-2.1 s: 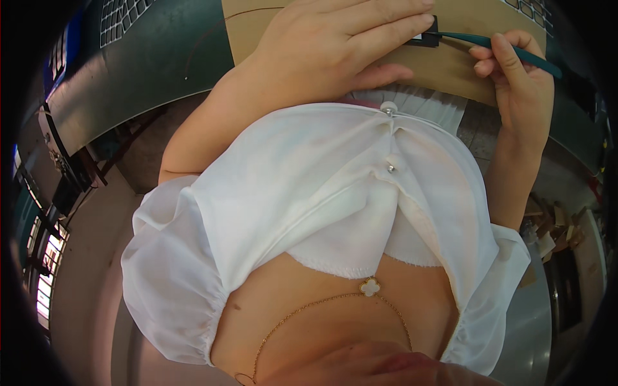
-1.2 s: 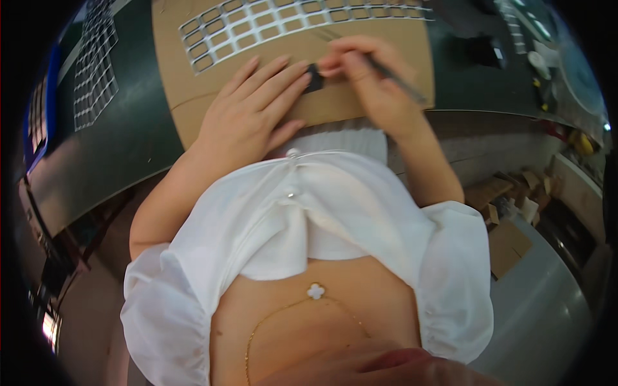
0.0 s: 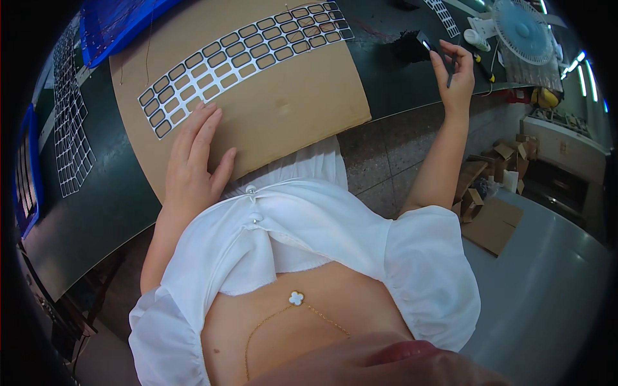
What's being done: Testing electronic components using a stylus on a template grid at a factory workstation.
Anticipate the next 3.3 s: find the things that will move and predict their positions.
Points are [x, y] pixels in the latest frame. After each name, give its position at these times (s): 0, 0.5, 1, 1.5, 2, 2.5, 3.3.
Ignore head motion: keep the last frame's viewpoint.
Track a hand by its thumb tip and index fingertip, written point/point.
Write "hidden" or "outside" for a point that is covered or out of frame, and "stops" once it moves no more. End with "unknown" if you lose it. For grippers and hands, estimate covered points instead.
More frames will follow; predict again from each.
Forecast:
teal tweezers: [452, 66] [447, 50] [420, 67] [435, 63] [422, 57] stops
stack of black wired modules: [408, 48] [408, 48] [399, 62] [398, 61] [397, 64] [395, 63] [396, 69]
right hand: [434, 52]/[445, 47] [434, 41]/[434, 37] [401, 68]/[410, 55] [416, 60]/[419, 50] [411, 59]/[414, 53] stops

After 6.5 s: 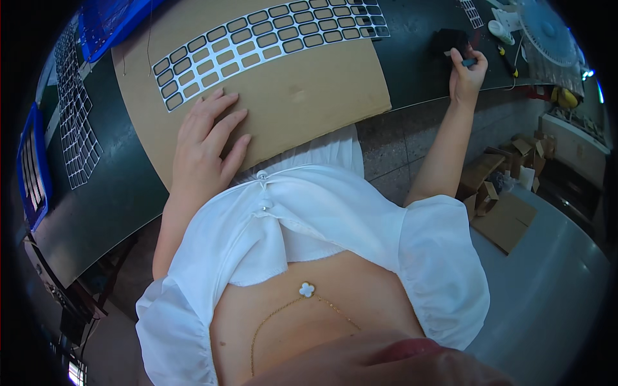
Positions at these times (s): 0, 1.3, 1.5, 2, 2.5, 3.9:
teal tweezers: [469, 62] [447, 18] [444, 18] [443, 22] outside outside
stack of black wired modules: [449, 44] [437, 3] [434, 0] outside outside outside
right hand: [456, 49]/[470, 49] [440, 23]/[448, 13] [437, 22]/[446, 16] [437, 24]/[445, 16] outside outside

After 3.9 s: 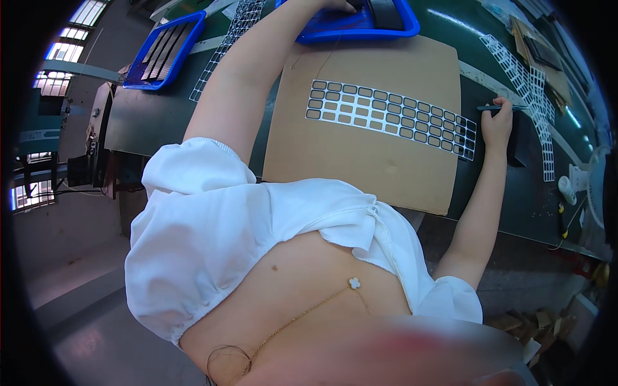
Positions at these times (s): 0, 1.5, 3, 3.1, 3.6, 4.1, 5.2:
teal tweezers: [500, 107] [400, 151] [416, 156] [411, 142] [396, 143] [383, 145] [395, 160]
stack of black wired modules: [355, 5] [358, 143] [356, 155] [356, 155] [360, 155] [357, 153] [365, 154]
black wired module: hidden [369, 137] [358, 154] [358, 154] [362, 154] [359, 151] [371, 152]
left hand: [351, 17]/[340, 8] [361, 149]/[374, 139] [340, 156]/[337, 126] [353, 168]/[344, 134] [364, 170]/[357, 132] [358, 171]/[360, 137] [356, 164]/[367, 120]
right hand: [487, 105]/[494, 100] [367, 159]/[389, 147] [388, 168]/[401, 156] [390, 149]/[394, 139] [372, 146]/[358, 128] [371, 147]/[363, 132] [376, 171]/[389, 159]

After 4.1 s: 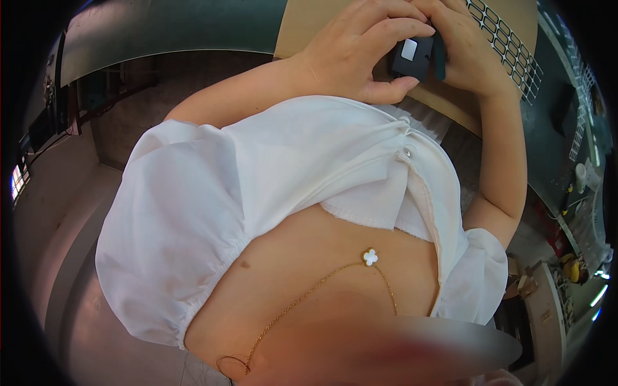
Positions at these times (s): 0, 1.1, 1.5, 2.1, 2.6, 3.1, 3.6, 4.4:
teal tweezers: [439, 53] [463, 83] [463, 86] [496, 116] [521, 155] [563, 125] [509, 23] [498, 24]
stack of black wired modules: [410, 53] [425, 60] [426, 68] [433, 72] [439, 69] [439, 79] stops
black wired module: [412, 51] [434, 60] [433, 68] [439, 72] [446, 69] [448, 82] stops
left hand: [404, 79]/[430, 33] [399, 66]/[438, 13] [402, 71]/[433, 27] [418, 81]/[433, 52] [425, 82]/[438, 47] [421, 34]/[424, 17] [419, 44]/[439, 21] [420, 45]/[438, 20]
right hand: [420, 49]/[414, 25] [427, 85]/[458, 79] [429, 92]/[455, 85] [465, 115]/[489, 107] [505, 144]/[517, 144] [582, 148]/[560, 96] [485, 7]/[489, 7] [466, 8]/[475, 11]

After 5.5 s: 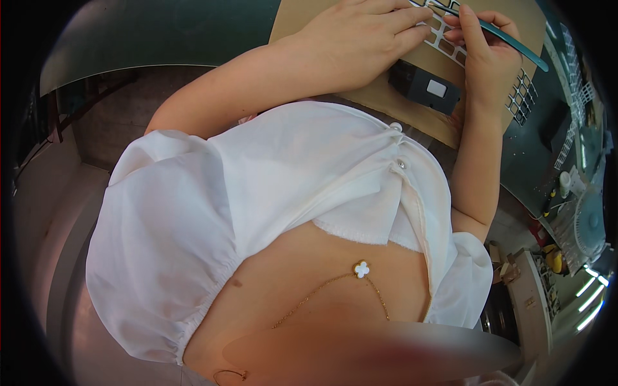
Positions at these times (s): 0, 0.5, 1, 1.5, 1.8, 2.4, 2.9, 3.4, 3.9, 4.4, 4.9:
teal tweezers: [494, 30] [495, 32] [506, 37] [523, 116] [493, 131] [487, 130] [488, 129] [489, 128] [489, 127] [488, 129] [484, 129]
thin black rectangular gasket: hidden hidden hidden [477, 69] [445, 87] [445, 85] [446, 85] [447, 84] [448, 84] [448, 86] [440, 82]
left hand: [405, 53]/[421, 32] [404, 48]/[424, 26] [409, 48]/[429, 27] [407, 55]/[417, 38] [406, 75]/[416, 58] [402, 76]/[411, 59] [403, 75]/[412, 60] [401, 75]/[410, 59] [403, 78]/[412, 63] [403, 84]/[415, 68] [398, 93]/[411, 76]
right hand: [462, 9]/[474, 15] [462, 11]/[473, 15] [470, 14]/[478, 19] [525, 110]/[527, 107] [502, 130]/[502, 131] [497, 132]/[492, 133] unknown

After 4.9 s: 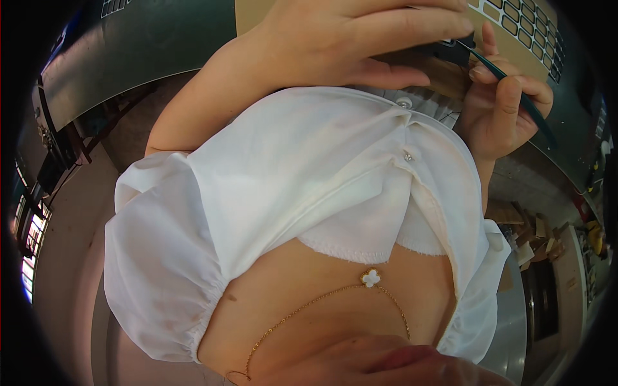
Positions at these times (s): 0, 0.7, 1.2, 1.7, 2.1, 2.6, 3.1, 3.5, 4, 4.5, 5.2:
teal tweezers: [510, 85] [509, 86] [498, 108] [500, 88] [582, 274] [558, 136] [581, 106] hidden outside outside hidden
stack of black wired modules: [430, 46] [403, 34] [398, 31] [395, 34] [414, 42] [402, 34] stops
black wired module: [444, 41] [419, 32] [407, 30] [402, 42] hidden [553, 111] stops
thin black rectangular gasket: [434, 28] [419, 25] [410, 26] [444, 39] [505, 66] [561, 108] stops
left hand: [391, 55]/[402, 31] [383, 59]/[394, 34] [383, 47]/[392, 21] [387, 42]/[394, 17] [393, 56]/[404, 27] [387, 45]/[399, 14] [373, 17]/outside [396, 12]/outside [394, 17]/outside [390, 24]/outside [391, 28]/outside
right hand: [521, 85]/[518, 84] [522, 86]/[515, 86] [494, 65]/[492, 42] [464, 72]/[487, 40] unknown

